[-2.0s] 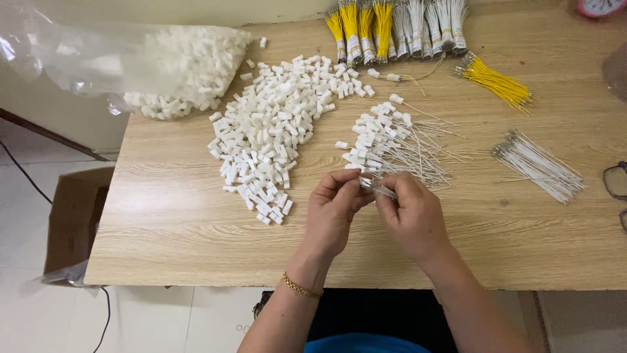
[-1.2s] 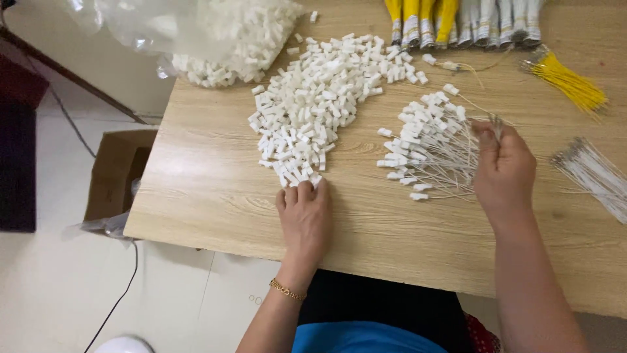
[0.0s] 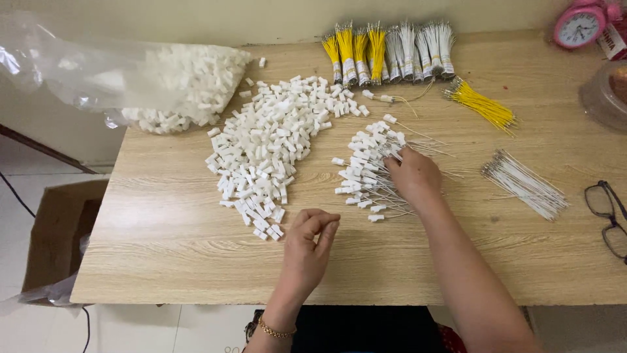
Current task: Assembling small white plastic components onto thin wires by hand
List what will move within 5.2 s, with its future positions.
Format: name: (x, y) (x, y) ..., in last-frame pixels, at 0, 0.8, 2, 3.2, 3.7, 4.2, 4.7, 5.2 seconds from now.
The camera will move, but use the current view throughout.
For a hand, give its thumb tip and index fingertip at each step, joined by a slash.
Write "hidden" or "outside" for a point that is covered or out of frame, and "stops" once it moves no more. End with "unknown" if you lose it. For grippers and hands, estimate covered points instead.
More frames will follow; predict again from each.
handful of thin white wires: (400, 157) (413, 174) (391, 210) (389, 183) (413, 163) (360, 220) (369, 213) (372, 213)
small white plastic connector: hidden hidden hidden (269, 229) (269, 229) (301, 224) (333, 220) (359, 216)
left hand: (335, 224)/(340, 217) (356, 194)/(358, 186) (355, 199)/(355, 193) (354, 215)/(344, 198) (279, 238)/(277, 220) (308, 226)/(300, 209) (335, 220)/(332, 203) (349, 209)/(352, 203)
right hand: (385, 158)/(399, 169) (407, 180)/(400, 180) (378, 210)/(374, 204) (381, 185)/(386, 187) (410, 167)/(416, 161) (363, 223)/(359, 226) (367, 217)/(365, 222) (372, 216)/(368, 220)

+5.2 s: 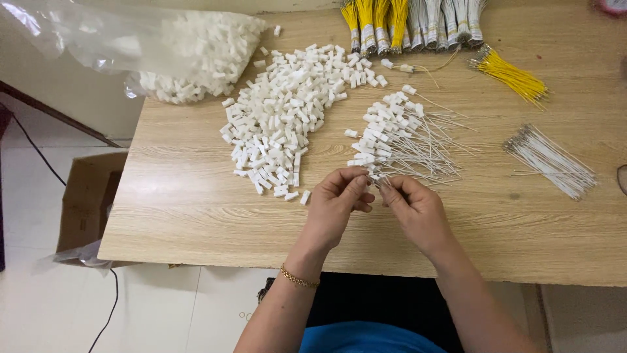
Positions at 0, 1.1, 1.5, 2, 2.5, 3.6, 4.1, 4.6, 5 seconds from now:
handful of thin white wires: (385, 183) (388, 178) (389, 181) (389, 172) (405, 128) (412, 174) (398, 179) (399, 180) (392, 183)
small white plastic connector: (370, 176) (355, 163) (361, 166) (370, 159) hidden hidden hidden hidden hidden
small white plastic connector: (305, 197) (305, 197) (305, 197) (305, 197) hidden (370, 171) (363, 170) (362, 169) (366, 175)
left hand: (362, 178)/(365, 174) (349, 161)/(354, 160) (356, 164)/(360, 165) (365, 160)/(366, 163) (321, 197)/(314, 184) (366, 178)/(369, 165) (353, 166)/(357, 160) (354, 160)/(358, 170) (361, 164)/(359, 175)
right hand: (385, 186)/(380, 191) (379, 176)/(383, 179) (375, 181)/(381, 179) (383, 173)/(387, 178) (399, 129)/(400, 136) (394, 171)/(391, 169) (385, 176)/(387, 175) (383, 177)/(384, 174) (381, 184)/(380, 180)

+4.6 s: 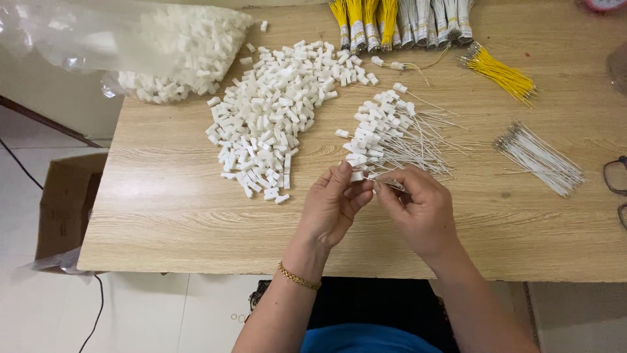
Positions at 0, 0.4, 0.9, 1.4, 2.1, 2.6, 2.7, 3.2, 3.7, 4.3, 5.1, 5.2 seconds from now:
handful of thin white wires: (394, 186) (387, 189) (390, 184) (391, 150) (417, 160) (376, 179) (381, 171) (392, 180) (381, 182) (393, 182) (401, 178) (399, 181)
small white plastic connector: (282, 198) (282, 198) (282, 198) (282, 198) (323, 186) (361, 174) (361, 173) (358, 174) (366, 170) (367, 173) (357, 174) (356, 173)
left hand: (346, 164)/(351, 174) (354, 168)/(352, 179) (360, 164)/(356, 177) (343, 187)/(330, 169) (308, 205)/(312, 197) (359, 181)/(360, 178) (356, 180)/(360, 178) (354, 178)/(351, 172) (361, 171)/(361, 163) (362, 177)/(364, 167) (349, 174)/(357, 164) (349, 173)/(357, 162)
right hand: (378, 183)/(378, 180) (375, 190)/(374, 186) (380, 183)/(382, 186) (391, 151)/(390, 170) (413, 159)/(405, 165) (374, 181)/(372, 188) (383, 174)/(376, 180) (373, 183)/(374, 181) (373, 186)/(372, 187) (374, 180)/(374, 176) (382, 177)/(381, 176) (380, 180)/(379, 176)

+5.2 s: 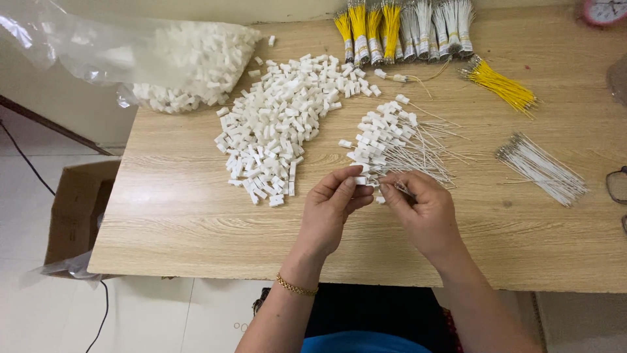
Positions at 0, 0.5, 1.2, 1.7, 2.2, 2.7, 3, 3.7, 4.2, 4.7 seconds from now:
handful of thin white wires: (401, 187) (397, 193) (393, 192) (386, 191) (414, 137) (389, 189) (378, 184) (376, 193) (392, 192) (390, 188)
small white plastic connector: (276, 202) (276, 202) (276, 202) (276, 202) (276, 202) (304, 199) (321, 197) (368, 191) (365, 190) (356, 189)
left hand: (352, 180)/(361, 170) (354, 184)/(361, 175) (358, 187)/(364, 178) (363, 190)/(367, 182) (281, 204)/(277, 204) (291, 210)/(289, 206) (338, 201)/(345, 192) (367, 192)/(365, 190) (358, 191)/(360, 183) (354, 195)/(354, 179)
right hand: (383, 186)/(381, 183) (377, 191)/(382, 190) (385, 190)/(384, 194) (380, 192)/(384, 199) (414, 141)/(406, 132) (389, 189)/(384, 190) (384, 194)/(374, 188) (378, 196)/(375, 200) (375, 197)/(375, 192) (381, 188)/(381, 200)

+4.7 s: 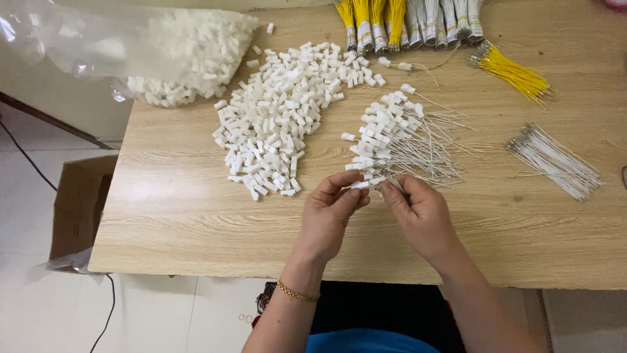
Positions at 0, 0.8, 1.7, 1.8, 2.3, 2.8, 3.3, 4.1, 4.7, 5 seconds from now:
handful of thin white wires: (396, 185) (398, 192) (391, 194) (388, 193) (379, 196) (386, 157) (390, 169) (379, 178) (385, 178) (394, 185)
left hand: (358, 192)/(358, 176) (351, 189)/(348, 177) (359, 193)/(351, 176) (362, 195)/(355, 181) (359, 193)/(355, 185) (336, 188)/(321, 171) (328, 202)/(312, 178) (361, 188)/(359, 178) (358, 182)/(359, 179) (367, 184)/(365, 178)
right hand: (387, 185)/(386, 198) (387, 194)/(390, 197) (387, 197)/(385, 195) (385, 195)/(383, 192) (378, 197)/(377, 195) (383, 162)/(381, 164) (396, 178)/(391, 165) (375, 187)/(376, 183) (387, 184)/(383, 180) (378, 185)/(377, 178)

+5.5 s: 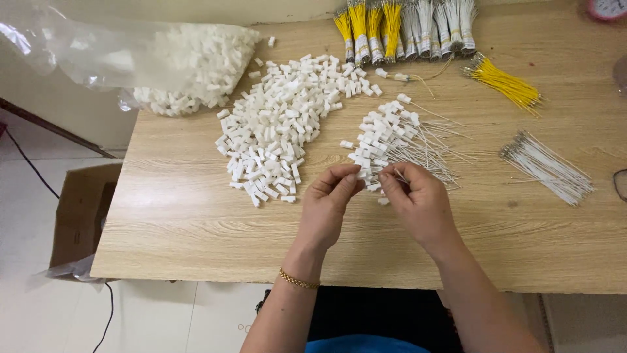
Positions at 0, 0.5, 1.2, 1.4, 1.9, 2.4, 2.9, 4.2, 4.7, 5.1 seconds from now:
handful of thin white wires: (397, 176) (386, 183) (381, 181) (381, 182) (399, 155) (369, 184) (384, 187) (378, 190) (373, 192) (373, 162)
small white plastic connector: (288, 198) (288, 198) (288, 198) (288, 198) (311, 195) (337, 191) (348, 184) (345, 182) (347, 184) hidden
left hand: (354, 176)/(356, 168) (355, 177)/(352, 167) (358, 181)/(355, 175) (356, 184)/(354, 174) (291, 211)/(296, 197) (335, 197)/(343, 177) (353, 191)/(350, 175) (352, 184)/(346, 176) (354, 184)/(349, 178) (335, 188)/(317, 174)
right hand: (381, 178)/(382, 177) (372, 185)/(377, 182) (375, 181)/(378, 187) (373, 179)/(378, 187) (397, 161)/(396, 148) (368, 191)/(366, 191) (370, 189)/(367, 191) (372, 189)/(373, 188) (370, 190)/(370, 188) (376, 164)/(370, 165)

